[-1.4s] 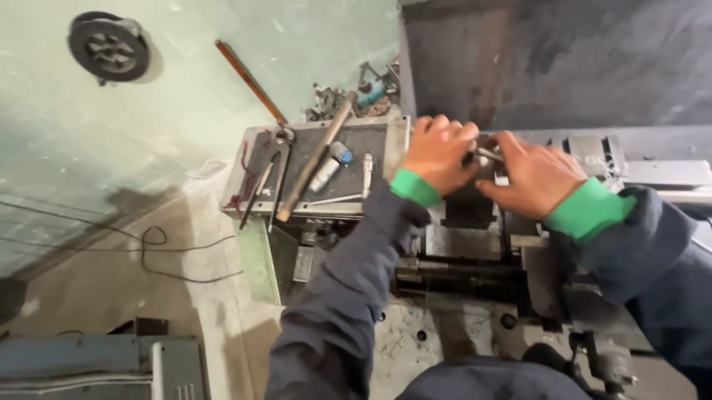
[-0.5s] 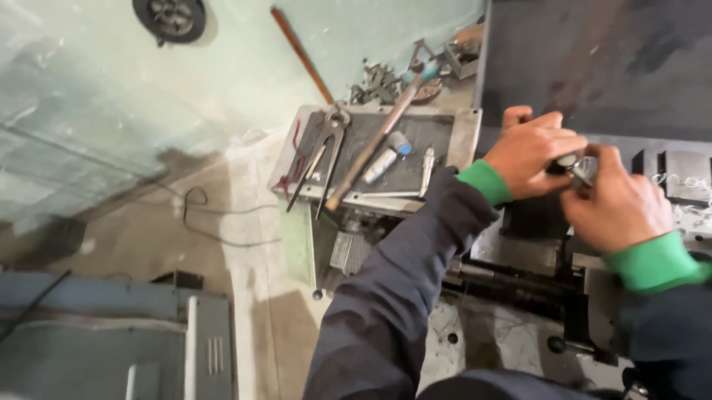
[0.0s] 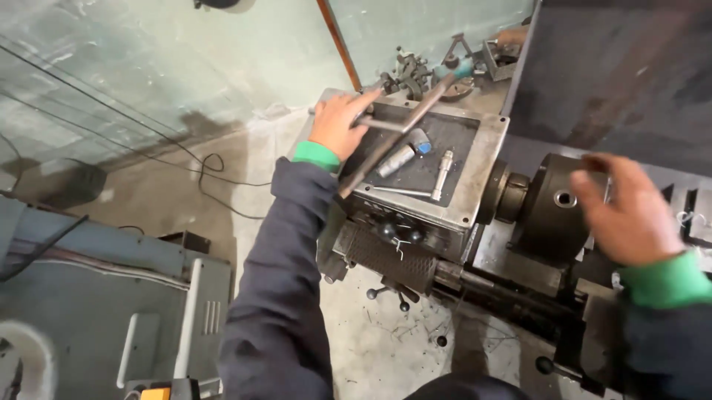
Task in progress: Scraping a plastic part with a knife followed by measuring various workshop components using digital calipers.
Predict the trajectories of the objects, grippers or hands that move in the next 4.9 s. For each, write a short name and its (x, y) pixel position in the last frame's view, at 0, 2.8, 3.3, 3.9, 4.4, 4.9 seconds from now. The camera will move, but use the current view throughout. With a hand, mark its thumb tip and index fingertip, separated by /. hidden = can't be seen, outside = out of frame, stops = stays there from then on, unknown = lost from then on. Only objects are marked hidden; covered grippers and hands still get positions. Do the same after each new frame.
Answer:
left hand: (367, 124)/(381, 96) outside outside outside outside outside
right hand: (581, 172)/(596, 153) outside outside outside outside outside

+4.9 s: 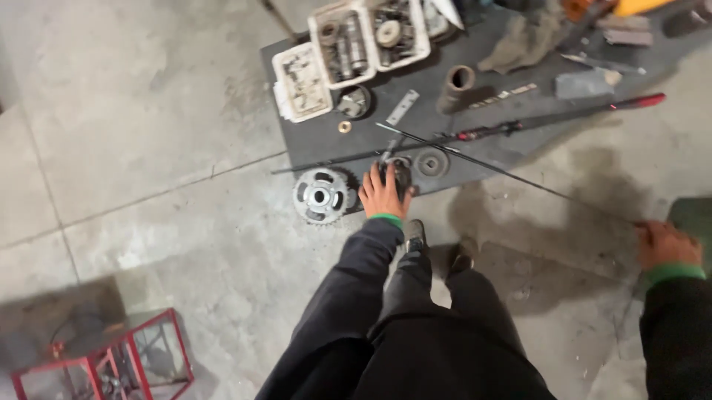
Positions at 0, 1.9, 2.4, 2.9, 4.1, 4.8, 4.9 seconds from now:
thin black fishing rod tip section: (523, 180) hidden hidden (545, 349) outside outside outside
black and red fishing rod handle section: (473, 134) outside outside hidden hidden hidden hidden
left hand: (412, 191)/(388, 163) outside (563, 21)/outside outside outside outside outside

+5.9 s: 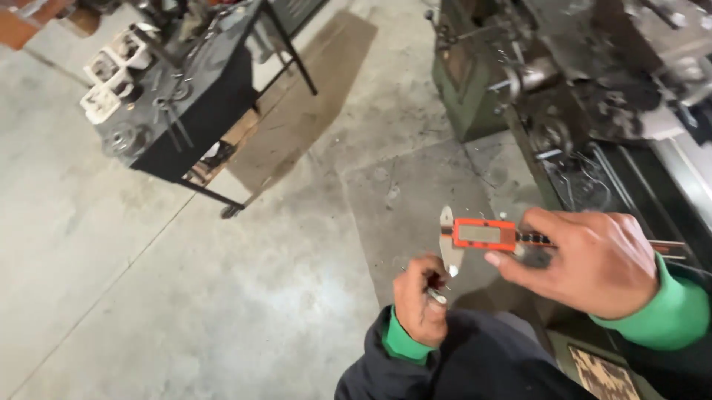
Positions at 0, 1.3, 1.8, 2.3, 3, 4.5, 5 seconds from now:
thin black fishing rod tip section: (432, 291) (438, 308) (438, 314) (437, 327) (437, 339) (413, 326) (371, 228)
orange digital caliper: (484, 234) (485, 270) (483, 278) (477, 288) (471, 288) (443, 286) (401, 211)
left hand: (441, 297)/(436, 260) (445, 305)/(453, 278) (433, 309)/(440, 293) (432, 321)/(437, 305) (435, 341)/(441, 317) (421, 327)/(410, 310) (376, 224)/(369, 220)
right hand: (493, 258)/(536, 243) (523, 304)/(522, 268) (526, 313)/(523, 276) (526, 323)/(519, 293) (517, 321)/(508, 287) (484, 304)/(479, 273) (427, 201)/(419, 177)

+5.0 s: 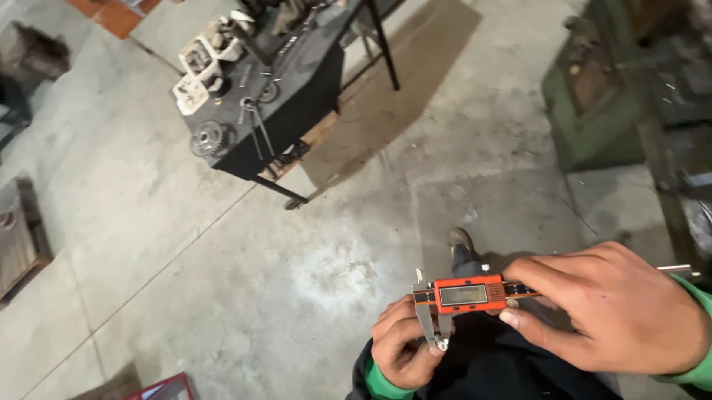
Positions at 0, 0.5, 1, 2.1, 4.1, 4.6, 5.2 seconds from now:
long-handled steel pincers: (256, 122) (256, 122) (256, 122) (256, 122) (270, 120) (265, 122) (259, 124)
thin black fishing rod tip section: (436, 339) (405, 231) (379, 162) (374, 68) hidden hidden (313, 97)
orange digital caliper: (468, 294) (403, 146) (363, 90) outside hidden hidden (480, 32)
left hand: (443, 338)/(435, 326) (395, 181)/(382, 176) (355, 112)/(341, 109) (348, 18)/(336, 12) (284, 127)/(274, 125) (298, 29)/(295, 3) (333, 46)/(334, 35)
right hand: (512, 323)/(507, 285) (440, 150)/(428, 127) (389, 84)/(385, 72) outside unknown

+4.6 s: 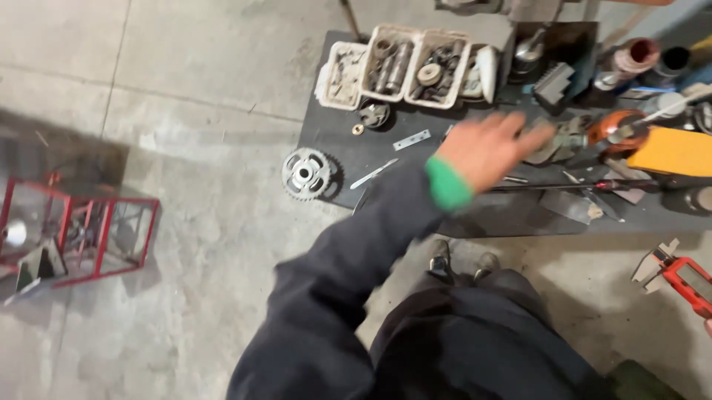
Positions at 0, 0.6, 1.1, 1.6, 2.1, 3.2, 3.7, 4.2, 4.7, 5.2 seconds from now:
long-handled steel pincers: (349, 199) (340, 186) stops
thin black fishing rod tip section: hidden (463, 124) (338, 95) stops
black and red fishing rod handle section: (595, 186) (595, 186) (595, 186) (595, 186) (595, 186) outside (708, 252) (688, 270) (631, 228) (589, 184)
orange digital caliper: hidden (658, 357) (535, 252) (431, 241) (415, 234) outside outside outside outside outside
left hand: (508, 148)/(549, 123) (544, 132)/(565, 118) (473, 194)/(483, 209) (384, 232)/(409, 229) (382, 212)/(375, 198) unknown

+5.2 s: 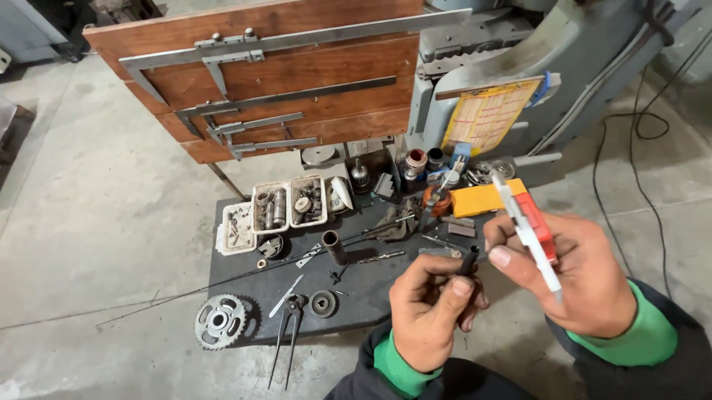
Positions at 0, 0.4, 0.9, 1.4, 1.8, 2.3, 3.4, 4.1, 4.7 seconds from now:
black and red fishing rod handle section: (467, 264) (431, 256) (413, 248) (403, 260) (401, 281) (430, 253) (475, 235) (473, 218) (503, 217)
orange digital caliper: (532, 228) (527, 254) (568, 242) (577, 229) (486, 242) (498, 245) (536, 248) (533, 247) (559, 241)
left hand: (462, 282)/(463, 273) (419, 269)/(422, 259) (404, 259)/(414, 248) (394, 252)/(411, 245) (389, 245)/(408, 249) (439, 235)/(447, 207) (394, 303)/(386, 261) (460, 246)/(466, 250) (469, 285)/(461, 256)
right hand: (498, 262)/(492, 245) (489, 283)/(488, 274) (514, 271)/(510, 253) (527, 238)/(532, 219) (442, 276)/(443, 248) (436, 275)/(427, 255) (485, 272)/(458, 265) (476, 269)/(459, 260) (493, 262)/(478, 235)

